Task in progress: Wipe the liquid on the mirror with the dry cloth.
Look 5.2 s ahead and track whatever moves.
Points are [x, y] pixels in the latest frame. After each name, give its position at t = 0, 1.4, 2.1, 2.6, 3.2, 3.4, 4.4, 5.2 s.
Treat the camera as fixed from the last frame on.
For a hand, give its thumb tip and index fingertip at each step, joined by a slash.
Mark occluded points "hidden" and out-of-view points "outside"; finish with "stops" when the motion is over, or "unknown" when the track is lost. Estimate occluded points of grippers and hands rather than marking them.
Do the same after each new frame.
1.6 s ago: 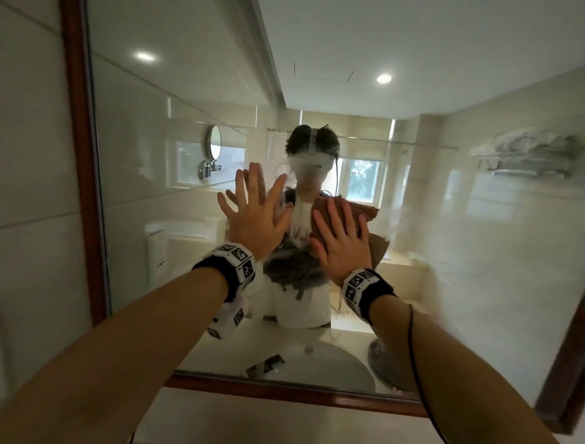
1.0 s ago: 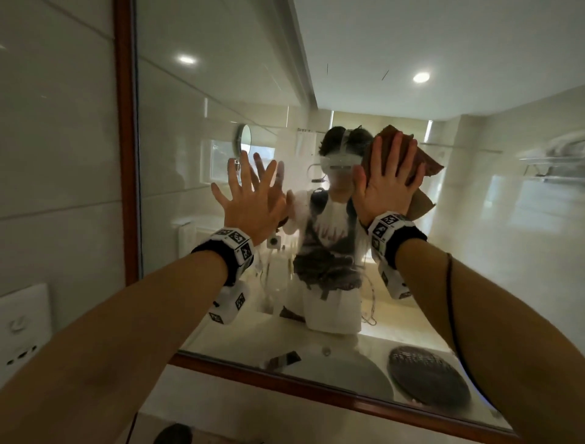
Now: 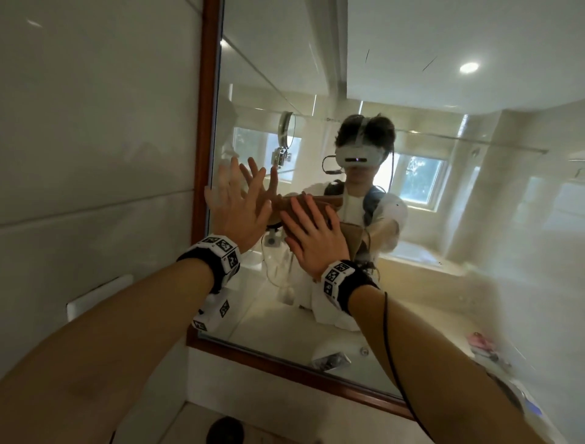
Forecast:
brown folded cloth: [320, 227] [317, 266] [479, 218] [357, 208] [260, 276] [266, 282] [466, 256] [528, 193]
left hand: [267, 201]/[258, 169] [282, 231]/[275, 200] [321, 227]/[317, 198] [261, 244]/[257, 208] [219, 268]/[226, 224] [231, 260]/[233, 221] [375, 241]/[360, 206] [390, 222]/[369, 185]
right hand: [289, 238]/[288, 210] [294, 283]/[287, 257] [440, 209]/[465, 182] [319, 213]/[326, 183] [238, 297]/[229, 271] [244, 304]/[233, 279] [425, 260]/[435, 229] [486, 182]/[512, 155]

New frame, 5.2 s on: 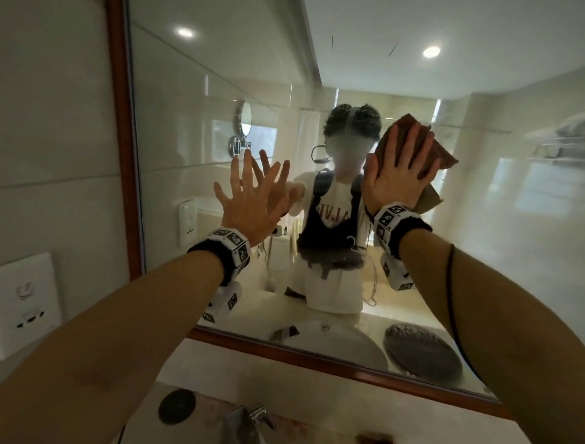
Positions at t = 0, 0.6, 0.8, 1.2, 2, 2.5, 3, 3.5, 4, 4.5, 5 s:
brown folded cloth: [409, 163] [349, 219] [365, 220] [469, 239] [543, 278] [396, 247] [300, 251] [270, 266] [336, 257] [382, 259] [493, 275]
left hand: [288, 194]/[273, 162] [295, 215]/[286, 184] [317, 217]/[308, 184] [385, 229]/[381, 197] [412, 239]/[404, 206] [321, 231]/[308, 202] [251, 231]/[240, 205] [238, 231]/[228, 204] [297, 228]/[291, 198] [342, 234]/[341, 204] [418, 254]/[419, 224]
right hand: [374, 155]/[396, 129] [318, 226]/[322, 198] [334, 228]/[339, 200] [431, 245]/[440, 216] [515, 261]/[548, 249] [364, 249]/[376, 222] [270, 259]/[273, 234] [246, 283]/[237, 260] [309, 272]/[306, 246] [354, 270]/[352, 244] [458, 278]/[463, 250]

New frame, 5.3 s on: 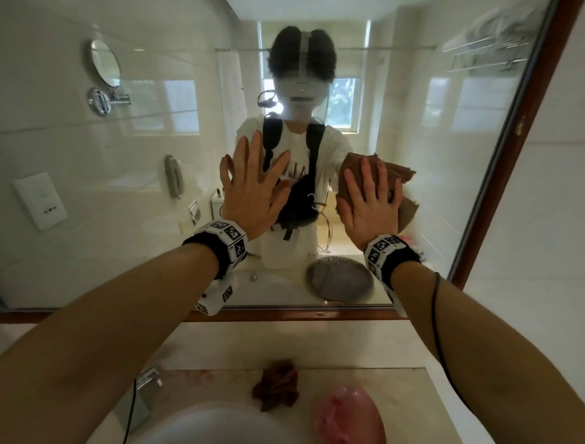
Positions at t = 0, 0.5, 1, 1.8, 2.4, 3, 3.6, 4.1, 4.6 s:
brown folded cloth: [375, 190] [440, 183] [453, 196] [357, 206] [213, 220] [143, 249] [235, 219] [350, 209] [442, 235]
left hand: [286, 184]/[281, 151] [341, 193]/[339, 156] [355, 198]/[353, 163] [262, 195]/[260, 164] [140, 218]/[130, 187] [77, 230]/[59, 200] [179, 223]/[168, 192] [275, 212]/[272, 179] [321, 202]/[318, 171]
right hand: [343, 198]/[350, 168] [422, 188]/[441, 158] [434, 201]/[460, 180] [335, 199]/[362, 181] [185, 238]/[184, 209] [130, 274]/[110, 251] [215, 239]/[205, 213] [324, 225]/[326, 195] [418, 237]/[443, 216]

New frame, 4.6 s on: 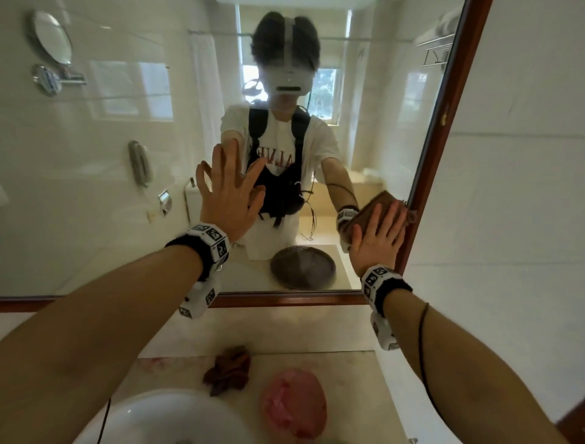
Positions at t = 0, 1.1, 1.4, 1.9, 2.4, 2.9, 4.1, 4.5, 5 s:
brown folded cloth: [380, 222] [201, 226] [143, 242] [121, 253] [199, 236] [314, 218] [332, 260] [255, 249] [164, 265]
left hand: [260, 188]/[256, 157] [112, 216]/[98, 184] [66, 225]/[55, 194] [61, 239]/[48, 207] [135, 229]/[129, 198] [213, 225]/[213, 193] [231, 249]/[230, 216] [170, 252]/[168, 220] [101, 263]/[96, 232]
right hand: [359, 224]/[382, 204] [173, 242]/[176, 213] [119, 265]/[114, 238] [114, 278]/[90, 256] [187, 263]/[169, 239] [293, 240]/[288, 211] [318, 237]/[332, 246] [232, 254]/[257, 237] [164, 288]/[135, 266]

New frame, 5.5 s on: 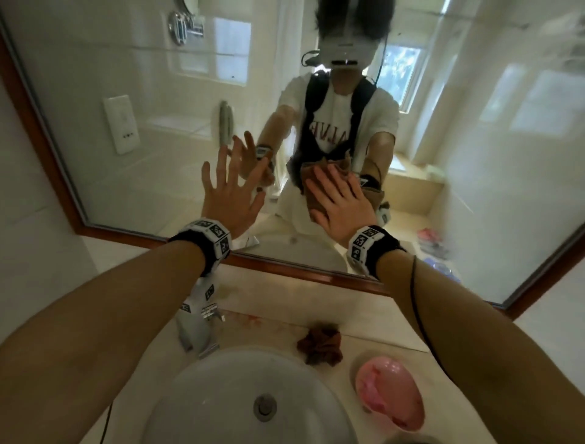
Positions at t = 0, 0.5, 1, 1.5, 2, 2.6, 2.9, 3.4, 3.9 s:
brown folded cloth: [337, 188] [359, 78] [239, 121] [339, 54] [527, 64] [566, 7] outside [289, 55] [371, 57]
left hand: [262, 190]/[262, 155] [234, 123]/[218, 75] [167, 120]/[147, 78] [245, 98]/[233, 45] [389, 74]/[389, 22] [399, 35]/outside [331, 26]/outside [220, 56]/outside [289, 65]/[281, 12]
right hand: [314, 207]/[311, 176] [317, 89]/[338, 40] [215, 144]/[206, 108] [304, 72]/[309, 24] [489, 63]/[543, 21] [521, 1]/outside outside [254, 77]/[256, 27] [330, 72]/[345, 22]

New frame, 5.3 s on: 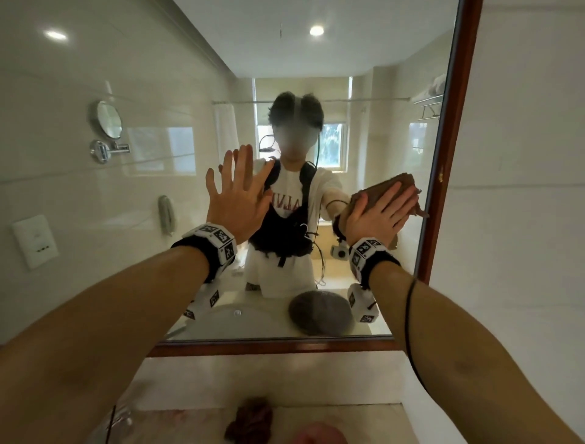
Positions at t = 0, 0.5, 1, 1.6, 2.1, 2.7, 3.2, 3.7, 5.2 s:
brown folded cloth: [385, 206] [329, 227] [271, 214] [146, 213] [107, 233] [76, 292] [91, 322] [58, 287] [172, 339]
left hand: [270, 193]/[266, 160] [229, 211]/[222, 178] [163, 215]/[155, 184] [55, 258]/[43, 208] [23, 269]/[11, 241] [7, 300]/outside [21, 314]/[3, 289] outside [98, 345]/[87, 304]
right hand: [367, 193]/[399, 186] [311, 216]/[341, 210] [245, 217]/[270, 195] [118, 229]/[124, 197] [82, 251]/[83, 221] [73, 314]/[44, 295] [84, 348]/[63, 337] [58, 309]/[28, 288] [168, 363]/[153, 344]

